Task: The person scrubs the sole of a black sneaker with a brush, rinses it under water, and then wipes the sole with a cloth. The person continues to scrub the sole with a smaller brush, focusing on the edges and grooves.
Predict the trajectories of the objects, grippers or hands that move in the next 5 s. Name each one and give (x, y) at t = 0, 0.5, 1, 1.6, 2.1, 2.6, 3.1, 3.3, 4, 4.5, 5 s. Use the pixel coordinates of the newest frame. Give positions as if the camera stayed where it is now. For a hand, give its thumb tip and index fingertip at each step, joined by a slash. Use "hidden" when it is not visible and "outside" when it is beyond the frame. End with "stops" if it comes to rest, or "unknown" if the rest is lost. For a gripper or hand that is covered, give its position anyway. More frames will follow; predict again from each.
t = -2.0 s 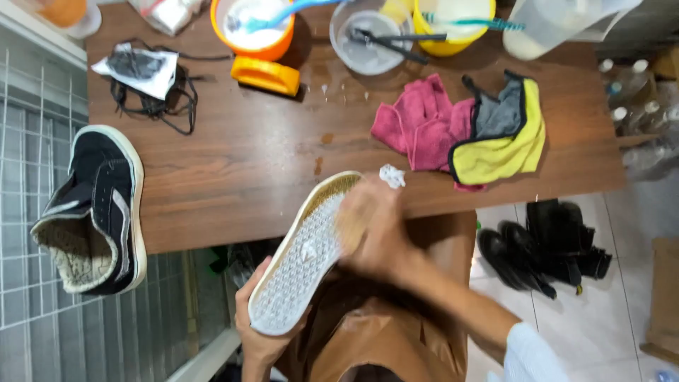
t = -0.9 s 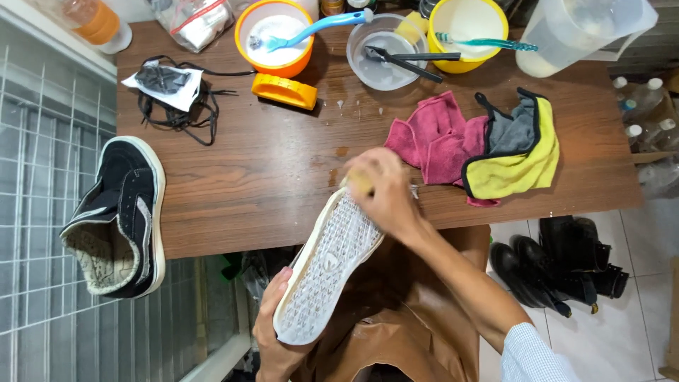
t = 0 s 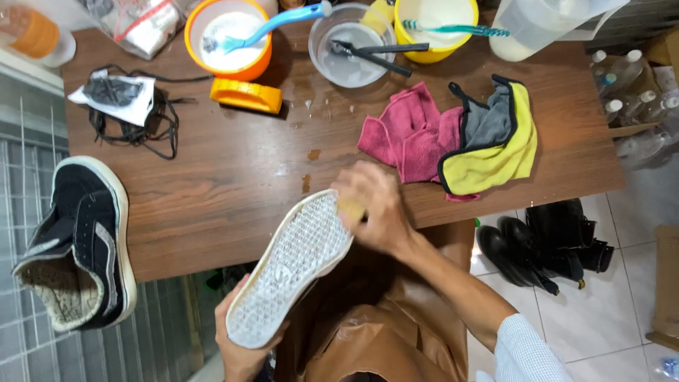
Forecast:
black sneaker with white sole: (289, 267) (289, 268) (288, 269) (299, 279) (304, 288) (310, 271) (310, 274) (308, 274) (301, 270) (298, 269) (293, 265)
wooden scrub brush: (352, 208) (341, 264) (330, 244) (318, 266) (326, 225) (332, 239) (304, 283) (322, 214) (310, 233) (334, 190) (325, 247)
left hand: (289, 326)/(240, 285) (285, 326)/(239, 282) (284, 329)/(240, 285) (292, 341)/(253, 303) (307, 347)/(267, 314) (317, 333)/(271, 303) (314, 333)/(263, 307) (318, 336)/(267, 306) (311, 326)/(257, 298) (304, 326)/(252, 292) (294, 321)/(249, 283)
right hand: (340, 209)/(337, 185) (332, 302)/(319, 275) (319, 267)/(307, 245) (301, 303)/(293, 285) (316, 215)/(312, 218) (323, 250)/(324, 256) (288, 326)/(275, 305) (316, 204)/(305, 200) (294, 247)/(286, 229) (320, 199)/(311, 179) (316, 281)/(301, 267)

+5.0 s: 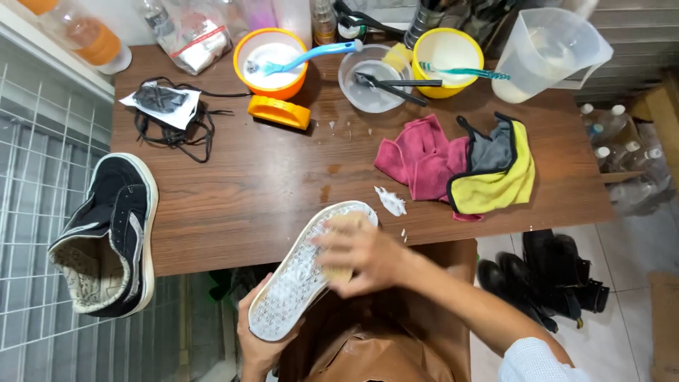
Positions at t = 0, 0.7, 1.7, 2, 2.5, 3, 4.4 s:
wooden scrub brush: (343, 250) (380, 209) (378, 226) (378, 215) (374, 248) (362, 271) (361, 267)
left hand: (305, 325)/(265, 284) (295, 314)/(261, 271) (307, 323)/(265, 278) stops
right hand: (332, 283)/(319, 267) (368, 210)/(361, 197) (367, 224)/(364, 206) (369, 215)/(364, 198) (368, 260)/(364, 236) (342, 305)/(331, 275) (349, 286)/(340, 257)

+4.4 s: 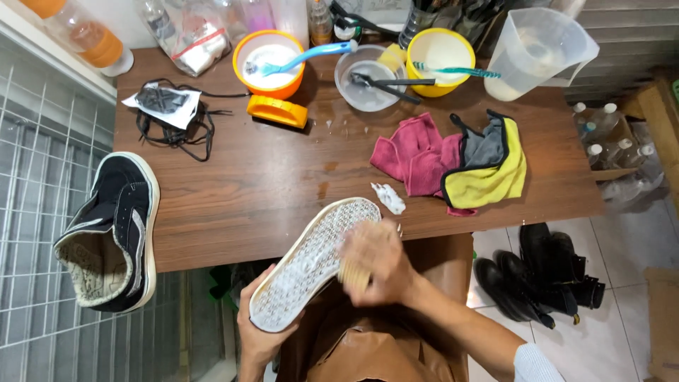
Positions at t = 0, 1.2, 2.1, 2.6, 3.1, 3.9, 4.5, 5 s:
black sneaker with white sole: (312, 262) (314, 264) (312, 268) (314, 275) (332, 250) (334, 241) stops
wooden scrub brush: (359, 261) (368, 249) (371, 202) (348, 220) (330, 297) (353, 232) (336, 254) (336, 245)
left hand: (305, 316)/(268, 273) (310, 319)/(271, 277) (307, 326)/(267, 285) (316, 333)/(278, 294) (342, 323)/(305, 266) (343, 291)/(317, 254) (334, 285)/(306, 255) (345, 310)/(301, 258)
right hand: (347, 280)/(338, 251) (359, 265)/(355, 252) (360, 207)/(357, 184) (338, 220)/(328, 202) (317, 346)/(309, 313) (350, 232)/(343, 230) (331, 265)/(319, 258) (342, 291)/(323, 259)

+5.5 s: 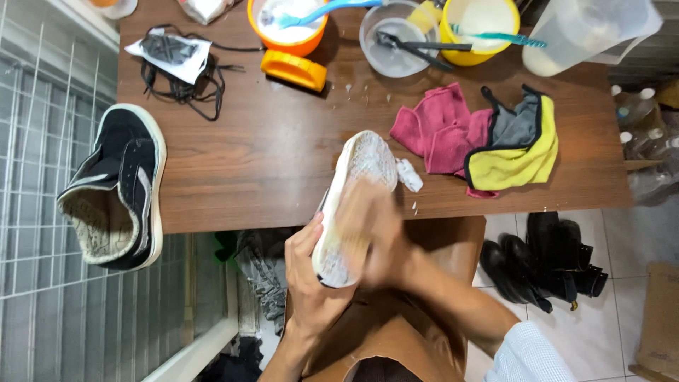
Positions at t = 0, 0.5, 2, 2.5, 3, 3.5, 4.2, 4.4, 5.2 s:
black sneaker with white sole: (353, 209) (350, 208) (324, 236) (310, 234) (314, 240) (319, 239) (315, 236) stops
wooden scrub brush: (356, 221) (356, 253) (378, 186) (386, 214) (373, 202) (357, 236) (344, 241) (363, 200) (368, 224)
left hand: (355, 254)/(321, 223) (353, 261)/(313, 227) (329, 296)/(279, 254) (311, 286)/(266, 258) (323, 288)/(274, 261) (330, 297)/(276, 263) (312, 296)/(269, 256) (306, 290)/(267, 249) (302, 286)/(267, 243)
right hand: (359, 235)/(339, 218) (349, 274)/(334, 252) (355, 204)/(354, 192) (374, 221)/(377, 196) (353, 213)/(353, 203) (349, 233)/(345, 228) (331, 260)/(323, 247) (346, 217)/(344, 201) (353, 238)/(350, 219)

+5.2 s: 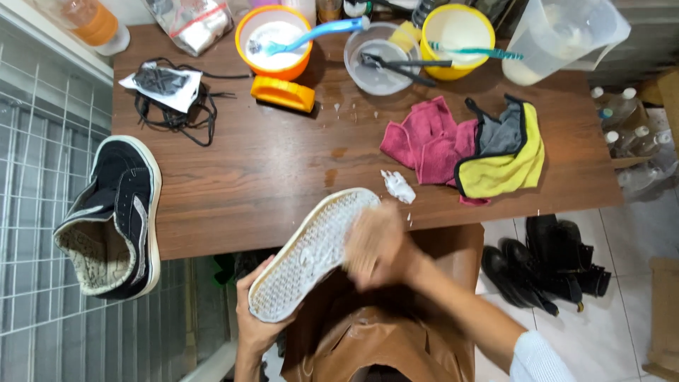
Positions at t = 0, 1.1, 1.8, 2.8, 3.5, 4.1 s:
wooden scrub brush: (364, 244) (368, 233) (378, 232) (388, 209) (395, 205) (376, 241)
left hand: (302, 310)/(265, 269) (297, 302)/(262, 259) (293, 303)/(263, 259) (286, 299)/(258, 251) (289, 294)/(259, 244) (286, 297)/(259, 250)
right hand: (350, 259)/(346, 240) (360, 236)/(359, 231) (364, 242)/(357, 231) (376, 220)/(367, 214) (379, 219)/(374, 204) (362, 256)/(358, 239)

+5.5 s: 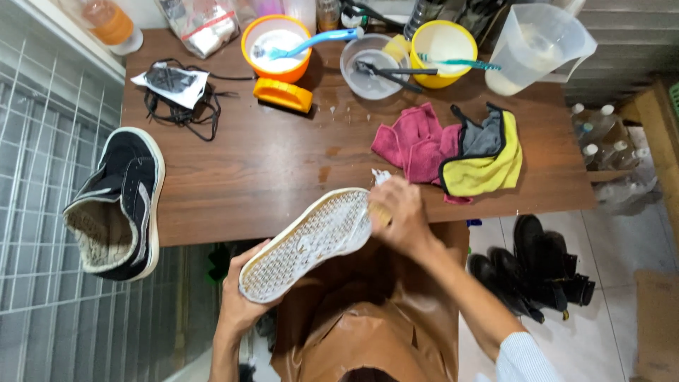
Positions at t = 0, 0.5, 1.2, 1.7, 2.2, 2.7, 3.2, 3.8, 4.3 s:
black sneaker with white sole: (307, 242) (308, 245) (310, 238) (309, 245) (309, 257) (330, 255) (333, 256) (337, 250) (342, 237)
wooden scrub brush: (381, 210) (361, 245) (385, 203) (351, 237) (352, 219) (369, 205) (353, 236) (373, 198) (331, 284)
left hand: (287, 293)/(261, 247) (289, 296)/(261, 250) (289, 292)/(262, 248) (292, 299)/(264, 251) (311, 309)/(277, 264) (334, 309)/(300, 267) (339, 301)/(310, 264) (346, 297)/(310, 260) (338, 297)/(314, 254)
right hand: (369, 222)/(367, 208) (346, 270)/(344, 253) (377, 212)/(374, 203) (338, 248)/(334, 236) (348, 217)/(346, 207) (363, 208)/(352, 203) (352, 234)/(343, 230) (364, 201)/(358, 206) (326, 302)/(320, 285)

